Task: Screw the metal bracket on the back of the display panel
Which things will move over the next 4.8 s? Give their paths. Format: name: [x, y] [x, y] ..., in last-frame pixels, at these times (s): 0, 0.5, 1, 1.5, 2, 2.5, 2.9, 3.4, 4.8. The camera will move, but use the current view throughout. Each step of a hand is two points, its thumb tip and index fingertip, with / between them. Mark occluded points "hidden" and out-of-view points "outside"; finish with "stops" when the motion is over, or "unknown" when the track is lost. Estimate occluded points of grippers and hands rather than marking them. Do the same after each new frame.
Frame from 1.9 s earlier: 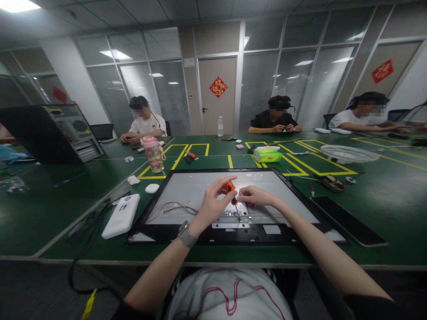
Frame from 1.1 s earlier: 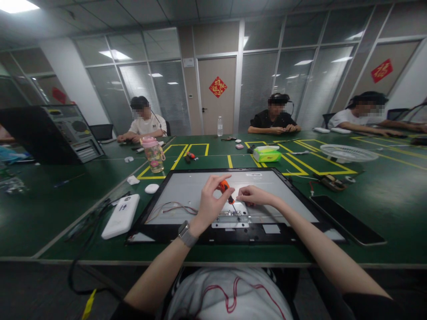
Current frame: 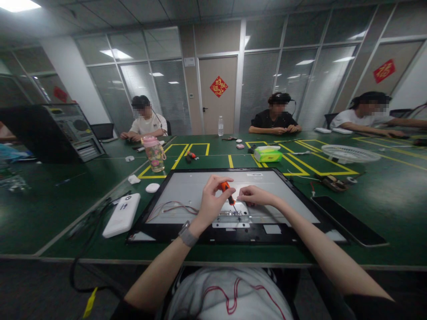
left hand: [233, 189]/[233, 181] [229, 186]/[233, 180] [232, 188]/[231, 180] [228, 185]/[232, 175] [224, 183]/[231, 175] [225, 183]/[231, 181] stops

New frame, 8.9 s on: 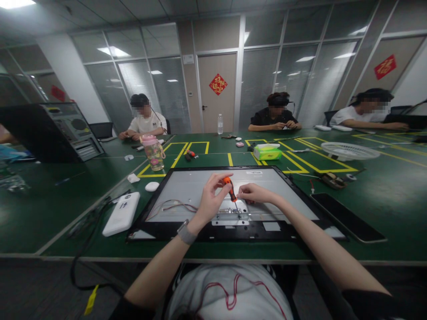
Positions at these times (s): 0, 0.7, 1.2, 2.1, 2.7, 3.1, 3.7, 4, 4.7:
left hand: [230, 185]/[233, 175] [226, 181]/[229, 172] [224, 182]/[232, 174] [223, 180]/[230, 172] [221, 179]/[230, 173] [226, 180]/[231, 176] stops

